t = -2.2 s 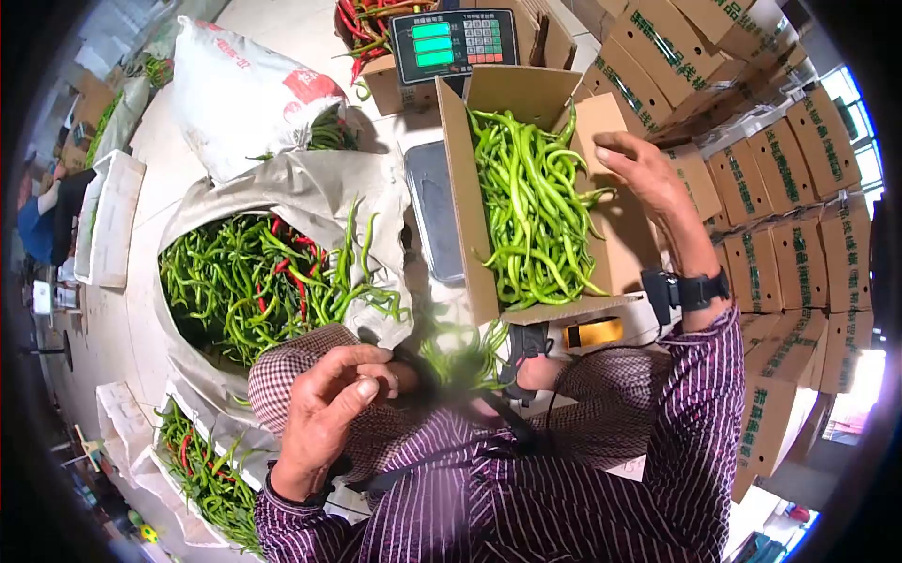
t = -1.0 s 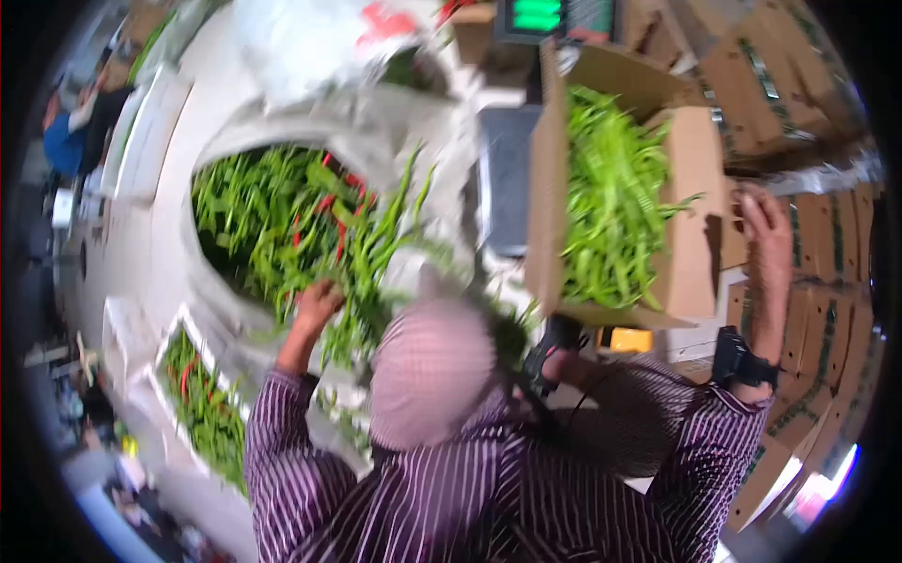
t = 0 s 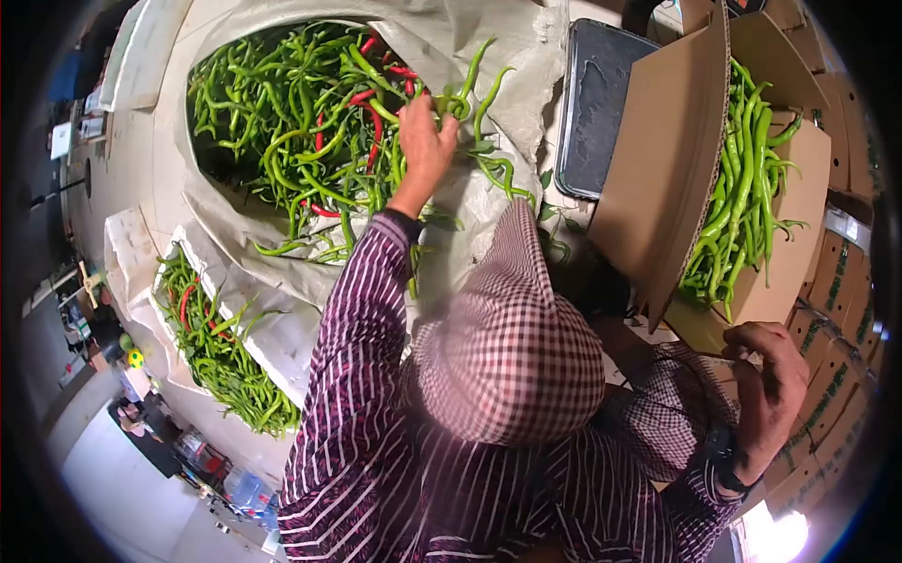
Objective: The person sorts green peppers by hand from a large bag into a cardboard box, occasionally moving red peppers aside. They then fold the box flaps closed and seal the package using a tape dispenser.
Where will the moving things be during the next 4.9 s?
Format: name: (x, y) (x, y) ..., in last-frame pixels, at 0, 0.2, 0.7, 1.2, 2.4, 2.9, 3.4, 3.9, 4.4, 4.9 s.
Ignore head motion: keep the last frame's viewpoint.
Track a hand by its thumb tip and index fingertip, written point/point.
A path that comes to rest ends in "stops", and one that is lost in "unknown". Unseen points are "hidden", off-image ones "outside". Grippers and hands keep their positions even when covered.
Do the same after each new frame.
cardboard box of green peppers: (722, 186) (722, 186) (722, 186) (722, 186) (722, 186) (711, 185) (682, 168) (701, 170) (698, 185) (695, 180)
handful of green peppers: (457, 101) (460, 80) (480, 73) (392, 106) (746, 239) hidden hidden hidden hidden hidden
left hand: (447, 117)/(435, 105) (461, 60)/(447, 49) (496, 81)/(489, 82) (360, 79)/(376, 45) (798, 241)/(771, 190) (703, 180)/(687, 162) (677, 137)/(666, 113) (691, 110)/(682, 111) (681, 124)/(673, 118) (668, 129)/(650, 117)
right hand: (735, 374)/(740, 336) (750, 357)/(753, 322) (741, 357)/(748, 317) (744, 361)/(743, 330) (775, 300)/(761, 275) (791, 271)/(786, 248) (771, 269)/(765, 240) (796, 251)/(784, 231) (808, 258)/(813, 243) (763, 156)/(765, 148)

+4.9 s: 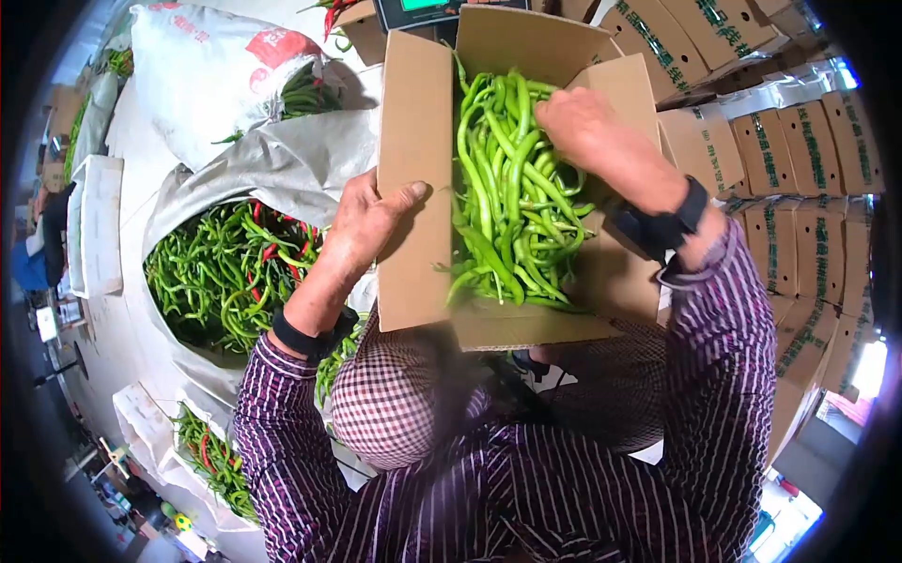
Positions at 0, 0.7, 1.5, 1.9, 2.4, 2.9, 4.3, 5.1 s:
cardboard box of green peppers: (519, 190) (520, 189) (517, 189) (516, 206) (517, 214) (536, 208) (524, 197) (524, 197)
left hand: (421, 188)/(419, 183) (427, 184)/(427, 175) (425, 183)/(424, 179) (425, 185)/(423, 177) (425, 186)/(427, 178) (450, 170)/(446, 166) (568, 177)/(548, 124) (544, 118)/(525, 100)
right hand: (553, 130)/(554, 120) (511, 94)/(525, 84) (483, 67)/(478, 52) (476, 84)/(470, 68) (537, 226)/(524, 195) (675, 184)/(671, 196) (597, 197)/(583, 172) (602, 157)/(604, 146)

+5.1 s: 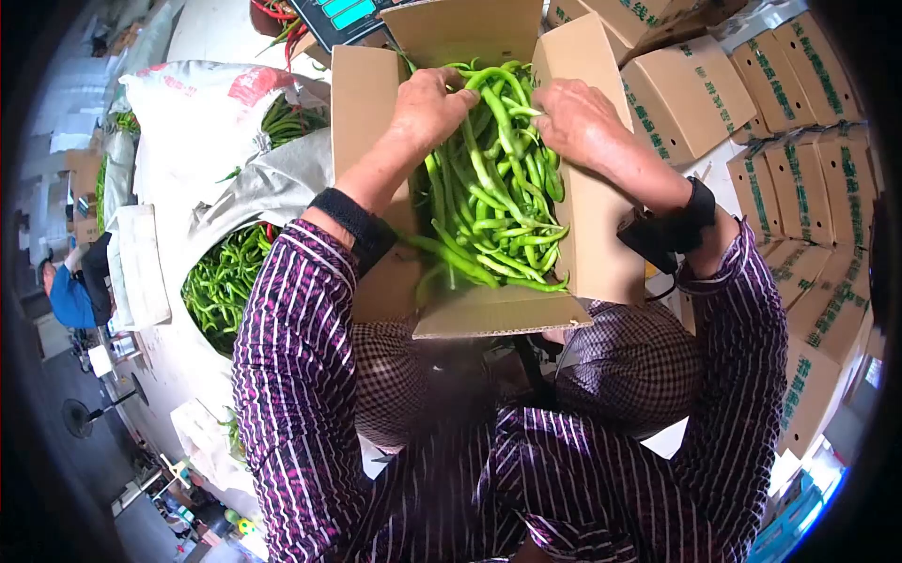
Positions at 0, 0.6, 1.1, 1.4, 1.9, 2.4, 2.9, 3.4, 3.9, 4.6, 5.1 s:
long curved green pepper: hidden hidden hidden hidden hidden hidden (438, 2) (506, 50) (527, 107) (482, 89) (350, 63)
bent green pepper: hidden hidden hidden hidden hidden hidden (398, 42) (430, 149) (440, 218) (501, 382) hidden
left hand: (472, 94)/(456, 81) (446, 80)/(443, 68) (427, 61)/(428, 66) (434, 59)/(412, 58) (481, 108)/(458, 76) (461, 73)/(443, 61) (408, 49)/(388, 15) (418, 66)/(445, 62) (449, 142)/(478, 145) (493, 266)/(484, 229) (420, 62)/(425, 49)
right hand: (541, 117)/(545, 105) (521, 88)/(497, 51) (529, 155)/(501, 113) (521, 134)/(501, 112) (529, 90)/(523, 76) (518, 88)/(492, 81) (548, 109)/(529, 88) (541, 32)/(519, 26) (539, 73)/(514, 68) (542, 37)/(504, 17) (529, 90)/(523, 62)

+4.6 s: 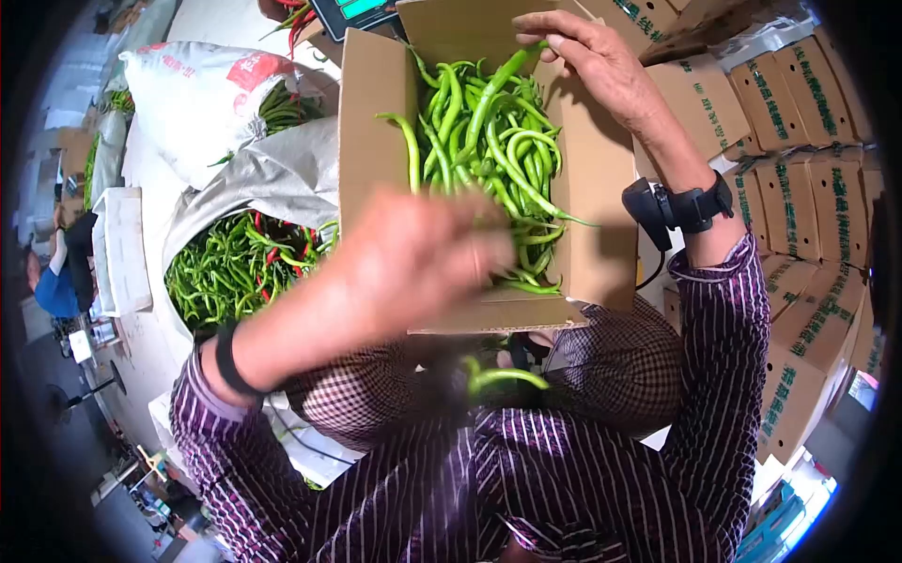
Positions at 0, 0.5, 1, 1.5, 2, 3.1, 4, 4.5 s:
long curved green pepper: (493, 87) (365, 48) (445, 152) hidden hidden hidden hidden hidden
thick green pepper: (441, 252) (441, 252) (441, 252) (441, 252) (448, 219) (520, 220) hidden hidden
left hand: (502, 259)/(492, 223) (436, 54)/(441, 42) (435, 104)/(450, 81) (382, 241)/(404, 223) (435, 157)/(444, 140) (437, 251)/(440, 228) (465, 179)/(473, 149) (485, 181)/(487, 152)
right hand: (557, 42)/(521, 18) (537, 92)/(531, 65) (537, 69)/(539, 47) (498, 185)/(477, 178) (450, 198)/(441, 194) (515, 209)/(526, 141) (508, 184)/(512, 184) (566, 137)/(555, 109)

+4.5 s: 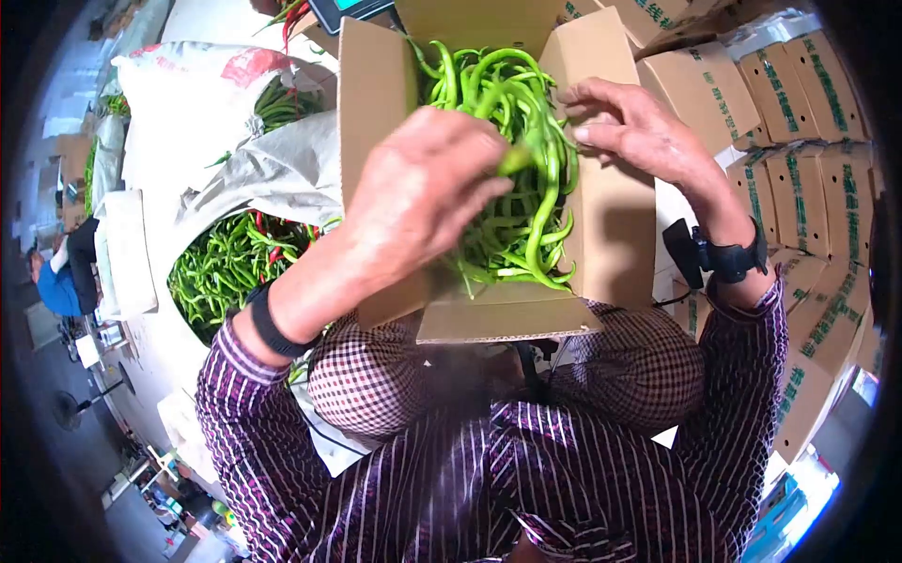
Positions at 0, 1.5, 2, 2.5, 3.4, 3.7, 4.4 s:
left hand: (495, 184)/(497, 152) (445, 48)/(451, 23) (419, 122)/(431, 99) (437, 110)/(430, 102) (425, 148)/(429, 136) (449, 184)/(448, 156) (449, 177)/(470, 126)
right hand: (580, 133)/(567, 101) (558, 103)/(556, 73) (536, 160)/(521, 123) (540, 151)/(531, 128) (574, 194)/(579, 183) (567, 200)/(538, 174) (541, 214)/(523, 173)

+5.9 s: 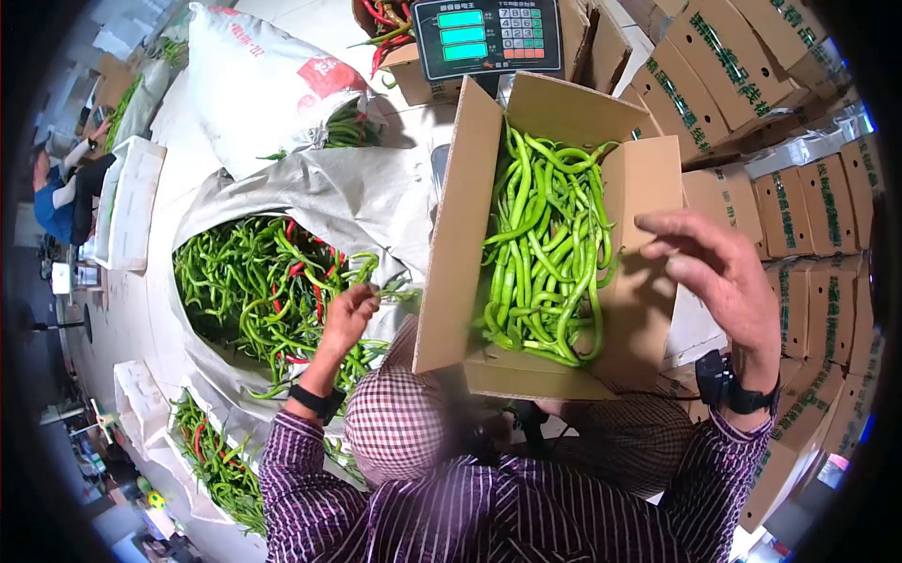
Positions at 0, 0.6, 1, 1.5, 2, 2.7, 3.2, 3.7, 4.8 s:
cardboard box of green peppers: (547, 242) (547, 242) (550, 254) (546, 257) (541, 265) (544, 258) (540, 254) (543, 247) (520, 248)
left hand: (373, 303)/(376, 292) (361, 317)/(362, 310) (514, 101)/(519, 54) (551, 185)/(564, 159) (554, 235)/(560, 179) (545, 250)/(570, 184) (503, 290)/(561, 207) (510, 298)/(557, 204) (487, 169)/(474, 125)
right hand: (670, 265)/(650, 227) (647, 300)/(640, 267) (556, 430)/(548, 395) (568, 365)/(573, 355) (555, 365)/(557, 346) (549, 326)/(566, 278) (544, 321)/(569, 278) (671, 261)/(664, 267) (540, 272)/(513, 241)

